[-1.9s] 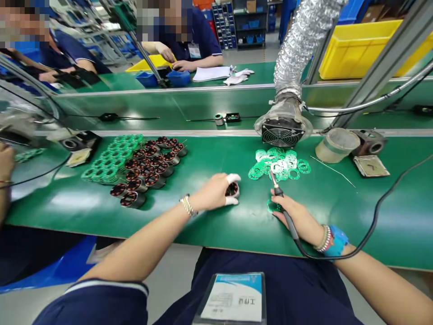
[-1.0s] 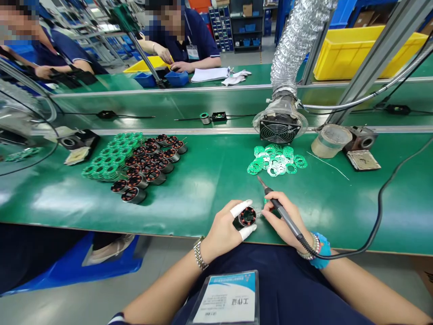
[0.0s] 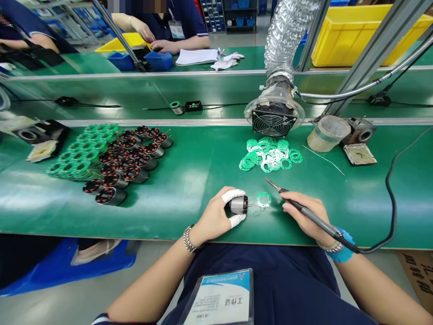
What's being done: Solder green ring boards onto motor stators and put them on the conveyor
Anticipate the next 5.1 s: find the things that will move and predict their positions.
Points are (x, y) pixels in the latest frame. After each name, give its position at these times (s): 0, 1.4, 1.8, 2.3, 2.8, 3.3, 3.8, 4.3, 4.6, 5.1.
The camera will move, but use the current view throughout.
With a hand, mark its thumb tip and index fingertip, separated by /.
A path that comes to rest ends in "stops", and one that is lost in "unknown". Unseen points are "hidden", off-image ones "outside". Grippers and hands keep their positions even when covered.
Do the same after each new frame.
soldering iron: (308, 213) (303, 206) (305, 206) (305, 205) (357, 166) (288, 206) (289, 209) (288, 208) (282, 211) (268, 207)
copper-wound motor stator: (237, 205) (243, 199) (243, 198) (242, 199) (240, 198) (243, 206) (243, 211) stops
green ring board: (264, 200) (264, 200) (264, 200) (264, 200) (264, 200) (269, 200) (269, 200) (268, 210) (264, 208) (255, 202)
left hand: (243, 214)/(246, 195) (245, 208)/(248, 190) (244, 208)/(248, 190) (244, 208)/(248, 190) (244, 208)/(245, 190) (252, 219)/(251, 196) (249, 230)/(242, 193) (250, 222)/(245, 199) stops
right hand: (284, 204)/(280, 197) (283, 204)/(278, 203) (286, 204)/(281, 200) (285, 203)/(281, 200) (340, 150)/(344, 139) (278, 203)/(267, 200) (270, 202)/(266, 192) (265, 206)/(266, 193) (256, 222)/(257, 198) (248, 212)/(250, 189)

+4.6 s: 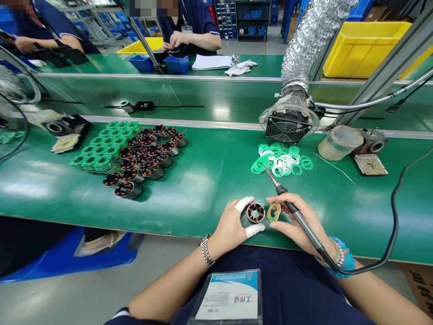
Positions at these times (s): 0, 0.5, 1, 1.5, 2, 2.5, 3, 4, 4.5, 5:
soldering iron: (298, 216) (282, 211) (271, 210) (272, 210) (283, 208) (285, 207) (283, 217) (283, 206) (281, 213) (279, 216)
green ring board: (273, 212) (264, 205) (256, 214) (255, 214) (255, 214) (254, 215) (254, 215) (255, 215) (256, 215) (258, 212)
left hand: (263, 226)/(255, 201) (261, 223)/(257, 203) (259, 224)/(249, 202) (258, 223)/(250, 204) (256, 224)/(258, 209) (254, 225)/(257, 209) (256, 224)/(257, 210) (256, 224)/(258, 210) (258, 223)/(259, 209) (243, 217)/(248, 217)
right hand: (272, 225)/(273, 202) (263, 215)/(265, 192) (255, 223)/(251, 204) (258, 223)/(254, 204) (267, 214)/(261, 196) (268, 208)/(265, 193) (274, 212)/(266, 205) (269, 205)/(268, 192) (271, 210)/(265, 200) (261, 220)/(257, 204)

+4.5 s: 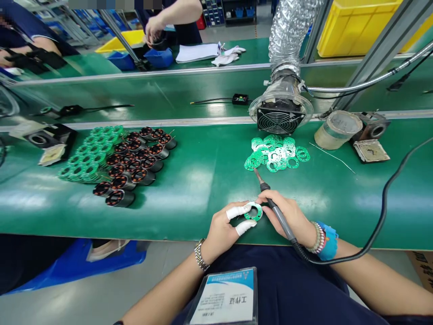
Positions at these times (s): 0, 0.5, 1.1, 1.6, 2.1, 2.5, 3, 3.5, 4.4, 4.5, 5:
soldering iron: (277, 211) (274, 215) (265, 213) (287, 217) (300, 223) (299, 223) (272, 213) (275, 222) (297, 226) (300, 227) (306, 226)
left hand: (254, 222)/(254, 208) (238, 217)/(243, 217) (251, 215)/(245, 212) (246, 208)/(243, 211) (245, 207)/(244, 211) (245, 207)/(243, 210) (246, 206)/(244, 208) (249, 218)/(248, 218) stops
right hand: (266, 208)/(259, 199) (257, 219)/(251, 203) (251, 208)/(244, 204) (268, 208)/(262, 204) (277, 218)/(268, 213) (276, 219)/(267, 215) (256, 217)/(245, 204) (258, 222)/(254, 204) (274, 217)/(266, 210) (277, 222)/(268, 210) (276, 221)/(268, 218)

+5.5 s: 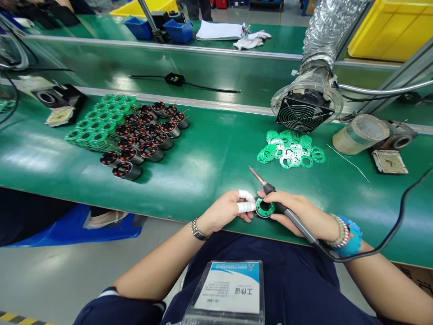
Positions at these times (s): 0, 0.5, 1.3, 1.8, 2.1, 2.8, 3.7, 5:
soldering iron: (288, 213) (287, 225) (284, 220) (313, 231) (322, 241) (308, 230) (285, 221) (284, 224)
right hand: (274, 216)/(263, 203) (268, 218)/(267, 202) (268, 207)/(260, 202) (287, 216)/(281, 209) (294, 231)/(283, 224) (281, 218)/(280, 206) (266, 216)/(265, 203) (266, 216)/(265, 205)

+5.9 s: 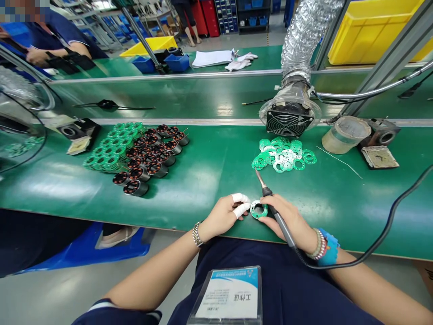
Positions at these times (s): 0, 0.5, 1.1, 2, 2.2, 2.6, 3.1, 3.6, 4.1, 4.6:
left hand: (251, 208)/(251, 208) (251, 210)/(249, 219) (251, 207)/(249, 216) (259, 208)/(252, 206) (256, 202)/(254, 197) (251, 213)/(251, 214) (250, 215)/(253, 210) (254, 206)/(251, 218) (248, 210)/(252, 211) (256, 209)/(251, 215)

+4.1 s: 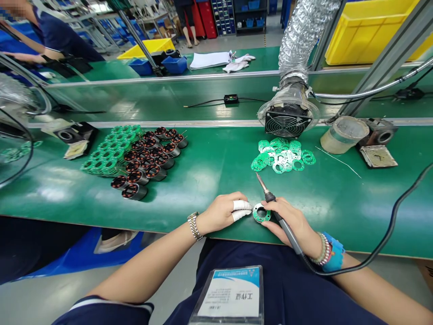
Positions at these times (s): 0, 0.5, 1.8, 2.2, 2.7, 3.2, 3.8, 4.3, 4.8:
soldering iron: (283, 225) (283, 224) (329, 170) (311, 156) (301, 162) (307, 175) (306, 184) (294, 208) (289, 217)
copper-wound motor stator: (261, 214) (262, 212) (237, 108) (228, 104) stops
green ring board: (261, 212) (262, 210) (238, 105) (229, 99) stops
copper-wound motor stator: (135, 191) (135, 191) (135, 191) (135, 191) (135, 191) (135, 191) (143, 194) (202, 198) (242, 205)
green ring board: hidden hidden (310, 154) (307, 159) (303, 165) (298, 170) (291, 176) (281, 202) (274, 210)
pile of green ring boards: (283, 156) (283, 156) (283, 156) (284, 156) (277, 165) (270, 164) stops
left hand: (248, 212)/(252, 212) (256, 210)/(251, 216) (243, 111)/(234, 104) (277, 156)/(276, 144) (277, 171)/(277, 151) (230, 209)/(229, 190) (167, 191)/(146, 182) (208, 209)/(203, 203) (249, 219)/(244, 199)
right hand: (266, 223)/(263, 210) (266, 222)/(262, 211) (316, 165)/(315, 156) (302, 158)/(305, 146) (293, 163)/(296, 151) (297, 178)/(296, 165) (296, 187)/(292, 180) (285, 211)/(279, 206) (276, 217)/(271, 210)

